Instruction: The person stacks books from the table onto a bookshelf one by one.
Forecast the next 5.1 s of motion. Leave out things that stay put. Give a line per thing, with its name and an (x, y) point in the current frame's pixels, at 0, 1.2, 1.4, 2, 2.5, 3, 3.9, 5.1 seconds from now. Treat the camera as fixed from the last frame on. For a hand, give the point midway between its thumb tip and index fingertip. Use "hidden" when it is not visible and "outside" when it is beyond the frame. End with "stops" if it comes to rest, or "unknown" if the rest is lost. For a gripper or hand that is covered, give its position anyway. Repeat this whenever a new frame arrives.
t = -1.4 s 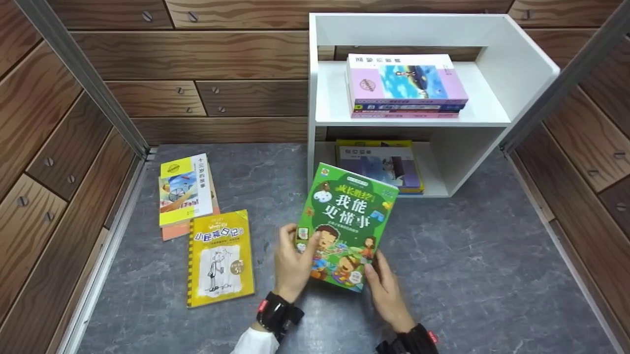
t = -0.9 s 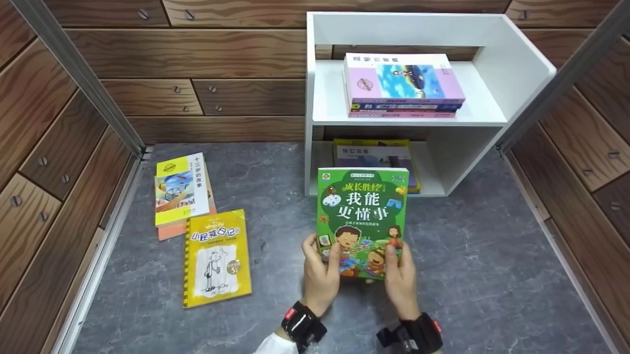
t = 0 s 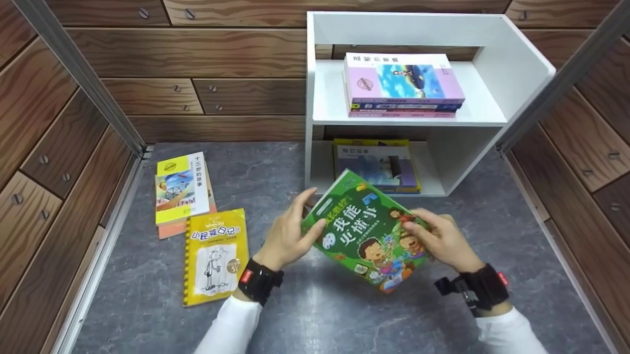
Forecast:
green cartoon book: (367, 231) (367, 191) (371, 186) (404, 138) (417, 108) (409, 90) (403, 71) (404, 71)
left hand: (330, 209) (323, 189) (327, 188) (351, 147) (372, 123) (371, 111) (373, 97) (374, 97)
right hand: (409, 226) (425, 211) (424, 214) (457, 170) (472, 132) (457, 119) (448, 95) (448, 97)

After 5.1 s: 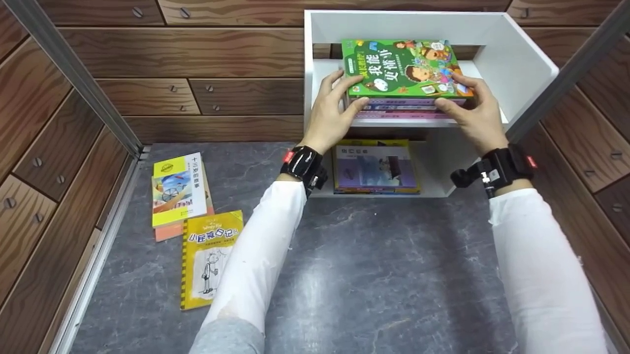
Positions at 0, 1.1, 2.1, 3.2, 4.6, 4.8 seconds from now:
yellow Wimpy Kid book: (211, 258) (211, 258) (211, 258) (216, 258) (311, 234) (324, 236)
left hand: (373, 96) (331, 144) (233, 224) (220, 253) (312, 228) (325, 229)
right hand: (449, 95) (460, 130) (402, 227) (399, 251) (374, 246) (375, 245)

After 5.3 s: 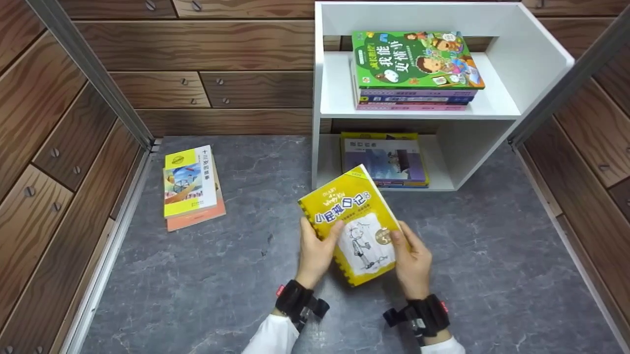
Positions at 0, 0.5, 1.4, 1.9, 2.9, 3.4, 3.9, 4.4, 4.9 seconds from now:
yellow Wimpy Kid book: (355, 225) (369, 243) (375, 219) (382, 213) (391, 171) (387, 166) (384, 161) (383, 156) (382, 154)
left hand: (340, 220) (344, 209) (339, 202) (351, 207) (376, 185) (372, 178) (370, 175) stops
right hand: (403, 230) (406, 225) (431, 221) (422, 224) (422, 185) (416, 180) (416, 177) (414, 173) (414, 171)

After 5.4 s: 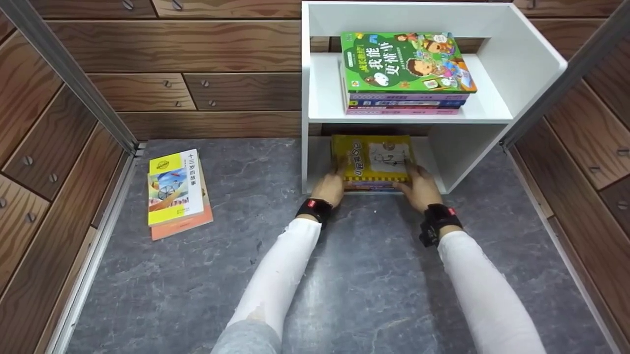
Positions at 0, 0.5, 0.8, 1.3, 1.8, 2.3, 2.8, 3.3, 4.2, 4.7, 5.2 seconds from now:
yellow and white storybook: (175, 187) (175, 187) (175, 187) (175, 187) (175, 187) (175, 187) (175, 186) (174, 190) (180, 180) (226, 186) (283, 211)
left hand: (354, 177) (356, 175) (350, 181) (307, 185) (212, 182) (174, 209) (173, 207) (172, 206) (179, 200) (221, 201) (273, 221)
right hand: (407, 176) (412, 177) (417, 180) (422, 186) (417, 211) (419, 234) (421, 238) (420, 240) (413, 241) (400, 239) (382, 232)

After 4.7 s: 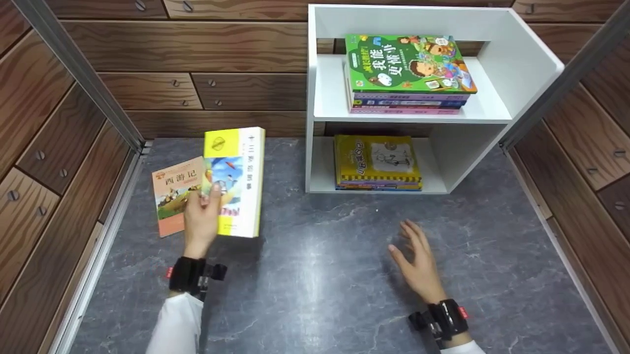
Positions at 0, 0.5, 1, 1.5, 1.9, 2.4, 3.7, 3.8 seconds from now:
yellow and white storybook: (232, 182) (288, 207) (330, 215) (347, 216) (354, 212) (364, 238) (367, 209) (368, 207)
left hand: (227, 197) (277, 217) (316, 223) (335, 229) (322, 215) (339, 211) (330, 201) (331, 200)
right hand: (402, 236) (384, 229) (364, 231) (380, 225) (391, 214) (389, 221) (420, 215) (416, 216)

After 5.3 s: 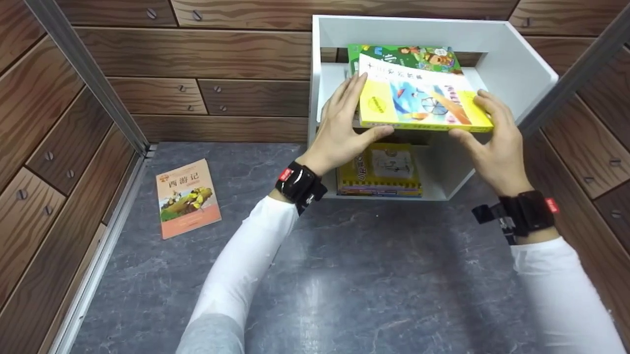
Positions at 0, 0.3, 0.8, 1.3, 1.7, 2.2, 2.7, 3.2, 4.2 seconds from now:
yellow and white storybook: (420, 97) (415, 94) (411, 85) (410, 78) (410, 75) stops
left hand: (385, 108) (382, 108) (380, 98) (381, 94) (377, 90) (378, 89) (376, 89) (362, 119) (204, 187)
right hand: (464, 122) (457, 119) (453, 108) (451, 99) (449, 96) (452, 96) (452, 96) (465, 102) (449, 204)

